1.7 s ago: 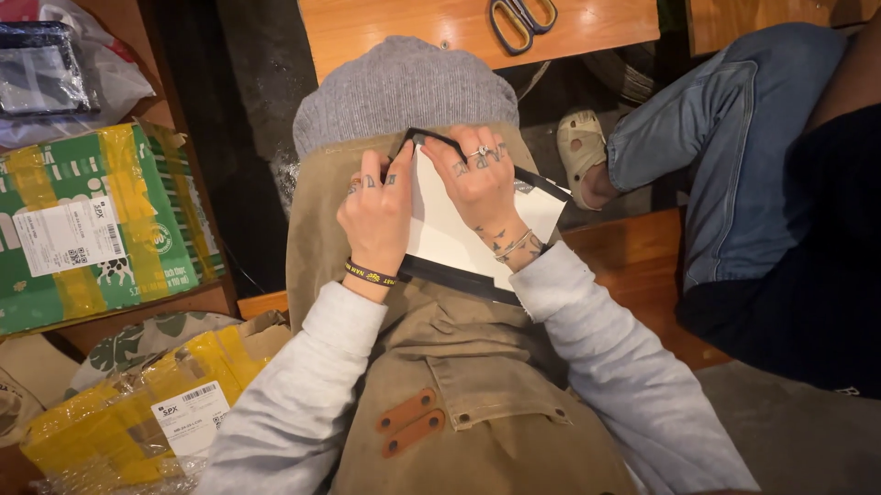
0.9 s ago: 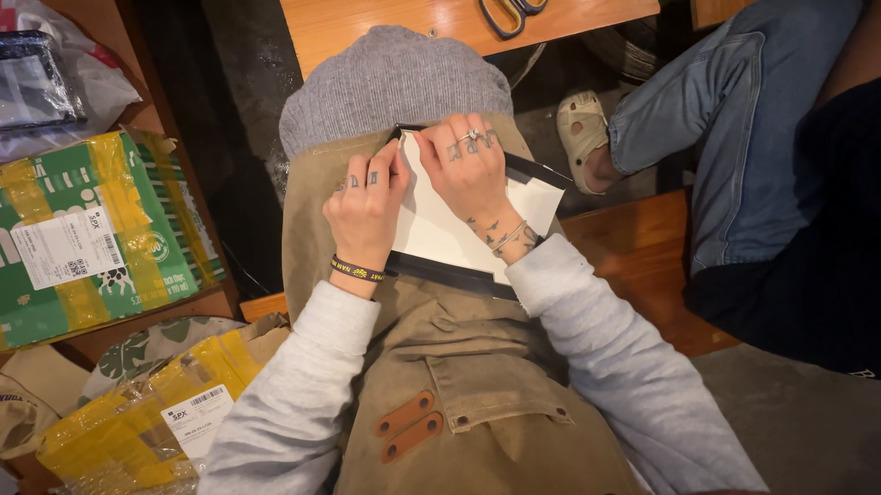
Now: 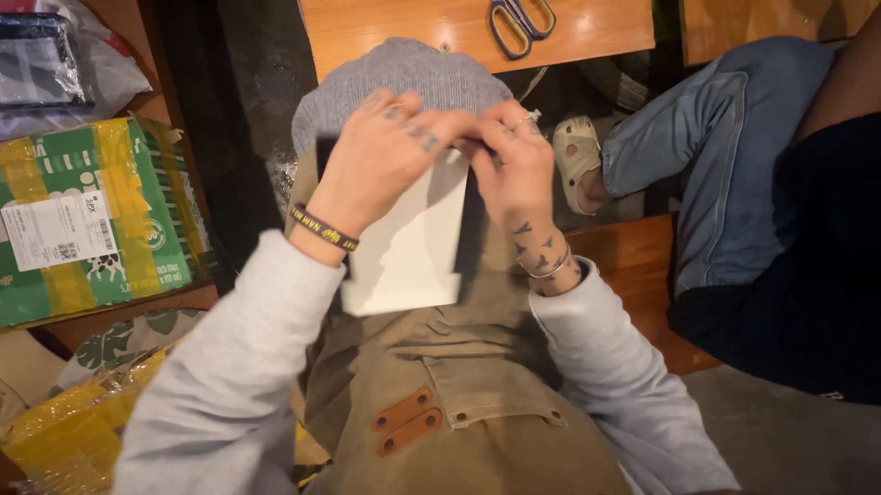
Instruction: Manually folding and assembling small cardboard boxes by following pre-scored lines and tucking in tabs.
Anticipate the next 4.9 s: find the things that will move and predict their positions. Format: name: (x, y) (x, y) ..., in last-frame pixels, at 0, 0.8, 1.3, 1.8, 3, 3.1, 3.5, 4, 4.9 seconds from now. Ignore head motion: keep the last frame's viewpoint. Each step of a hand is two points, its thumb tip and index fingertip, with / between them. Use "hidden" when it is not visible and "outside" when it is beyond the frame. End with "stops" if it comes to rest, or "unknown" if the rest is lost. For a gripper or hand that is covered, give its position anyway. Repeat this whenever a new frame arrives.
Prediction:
black chocolate box lid with gold print: (410, 220) (407, 228) (407, 228) (408, 229) (408, 227) (408, 227) (411, 227) (404, 159) (412, 206)
left hand: (444, 124)/(469, 114) (406, 150)/(397, 150) (413, 151)/(415, 146) (420, 149)/(412, 149) (416, 134)/(401, 150) (414, 133)/(400, 150) (421, 158)/(422, 149) (262, 171)/(245, 141) (346, 201)/(320, 168)
right hand: (466, 137)/(464, 132) (453, 147)/(460, 150) (461, 148)/(443, 141) (440, 151)/(441, 141) (447, 143)/(447, 150) (445, 145)/(444, 149) (458, 153)/(450, 152) (501, 196)/(509, 200) (485, 175)/(498, 128)

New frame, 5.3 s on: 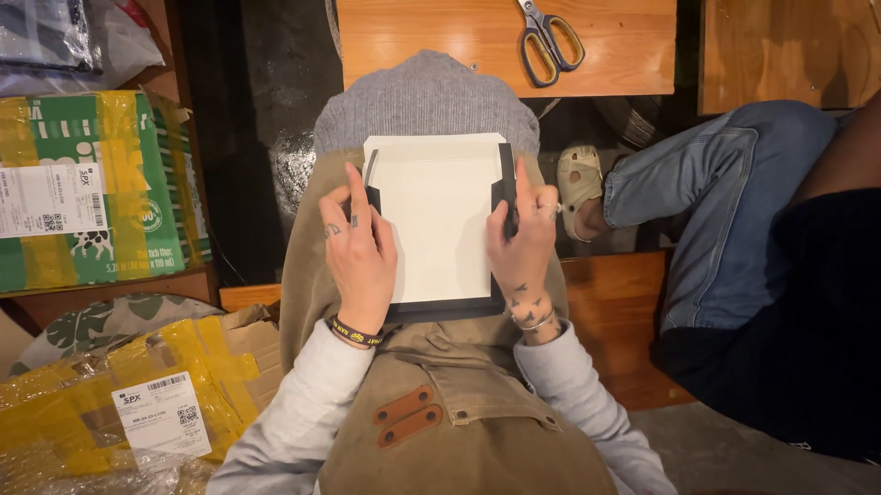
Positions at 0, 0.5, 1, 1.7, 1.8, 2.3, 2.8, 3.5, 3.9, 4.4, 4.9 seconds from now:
black chocolate box lid with gold print: (436, 227) (440, 230) (439, 228) (440, 228) (440, 229) (440, 230) (439, 238) (440, 253) (440, 269) (443, 282) (446, 284)
left hand: (366, 212)/(351, 169) (362, 196)/(369, 166) (359, 204)/(386, 180) (366, 201)/(393, 179) (366, 201)/(394, 181) (389, 192)/(392, 182) (391, 185)/(355, 170) (391, 199)/(379, 204) (397, 211)/(367, 196) (397, 225)/(378, 225) (394, 223)/(385, 214)
right hand: (506, 208)/(518, 164) (518, 205)/(523, 165) (512, 204)/(492, 180) (510, 203)/(489, 172) (510, 204)/(489, 173) (499, 195)/(485, 173) (493, 185)/(519, 165) (489, 197)/(501, 196) (487, 208)/(521, 206) (491, 222)/(510, 214) (500, 223)/(520, 205)

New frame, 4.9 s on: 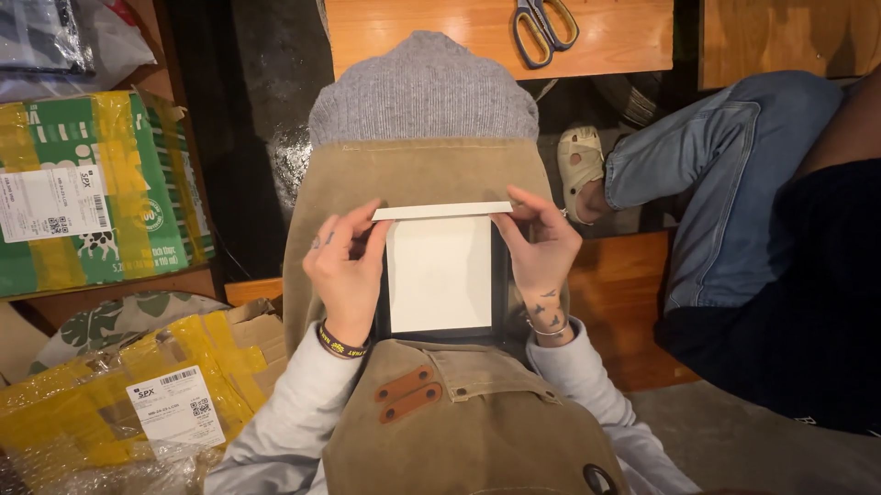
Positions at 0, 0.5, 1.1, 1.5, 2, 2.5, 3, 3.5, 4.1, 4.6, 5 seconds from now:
black chocolate box lid with gold print: (440, 274) (440, 279) (447, 264) (462, 221) (460, 214) (458, 216) (425, 236) (429, 223) stops
left hand: (386, 215)/(376, 206) (385, 225)/(376, 241) (402, 205)/(381, 219) (403, 164)/(398, 168) (409, 162)/(409, 144) (414, 170)/(414, 149) (430, 162)/(441, 155) (408, 180)/(385, 162) (426, 154)/(409, 155) (414, 152)/(415, 142) (404, 149)/(402, 154)
right hand: (492, 211)/(511, 192) (500, 219)/(496, 229) (489, 191)/(487, 193) (414, 150)/(427, 116) (428, 142)/(447, 140) (431, 131)/(443, 128) (457, 157)/(449, 149) (460, 197)/(498, 187) (433, 145)/(443, 147) (444, 140)/(443, 140) (449, 138)/(446, 141)

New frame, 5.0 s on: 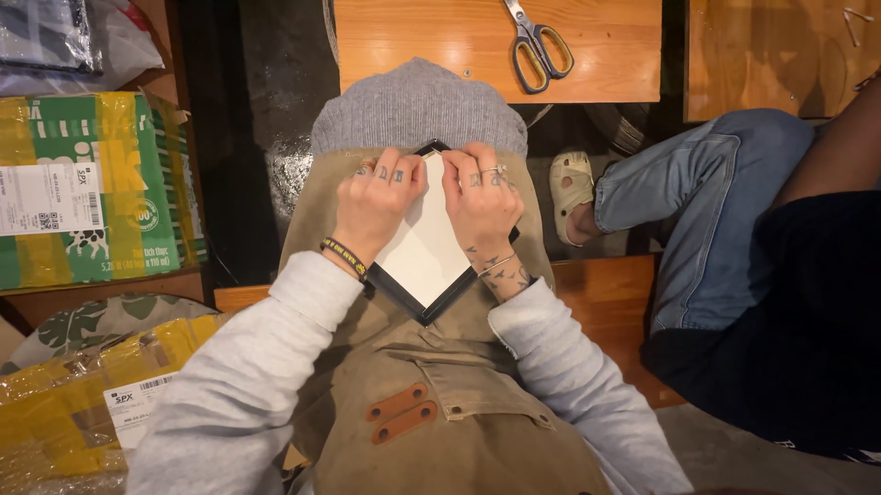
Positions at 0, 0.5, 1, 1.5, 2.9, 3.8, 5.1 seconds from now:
black chocolate box lid with gold print: (428, 232) (435, 229) (435, 233) (437, 234) (416, 226) (436, 133) (448, 47)
left hand: (408, 163)/(406, 167) (417, 161)/(421, 154) (416, 156)/(412, 161) (419, 157)/(415, 162) (364, 151)/(360, 142) (327, 76)/(330, 75) outside
right hand: (452, 155)/(450, 157) (440, 146)/(443, 153) (444, 152)/(445, 155) (447, 168)/(439, 157) (449, 166)/(448, 163) (515, 60)/(514, 50) outside

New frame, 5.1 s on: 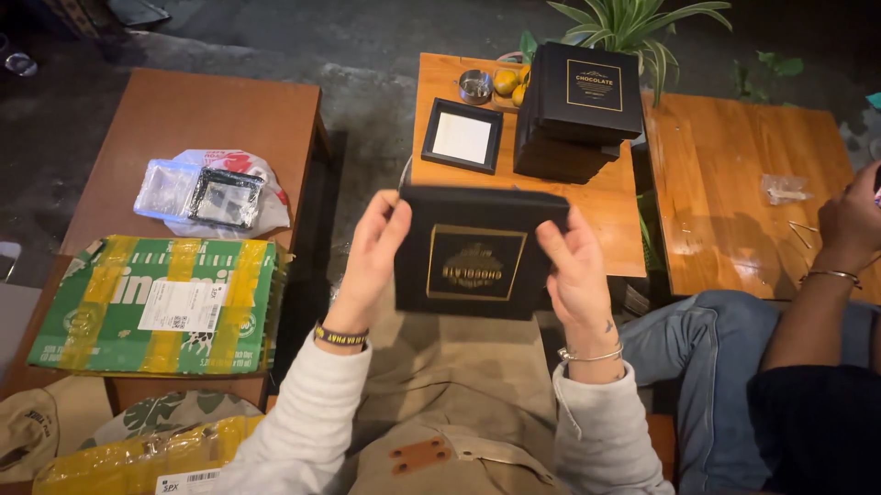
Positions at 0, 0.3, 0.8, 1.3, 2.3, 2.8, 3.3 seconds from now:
black chocolate box lid with gold print: (476, 254) (476, 267) (458, 332) (461, 350) (525, 283) (496, 237) (444, 295)
black box tray with white bottom: (461, 136) (461, 136) (461, 136) (459, 133) (456, 130) (431, 214) (415, 283)
left hand: (393, 206)/(405, 215) (407, 198)/(412, 228) (426, 346)/(404, 365) (417, 340)/(402, 344) (423, 141)/(406, 132) (406, 250)/(399, 239) (366, 305)/(412, 297)
right hand: (542, 217)/(542, 199) (561, 212)/(539, 228) (513, 350)/(524, 367) (523, 354)/(515, 362) (571, 290)/(545, 290) (551, 236)/(519, 241) (503, 287)/(495, 287)

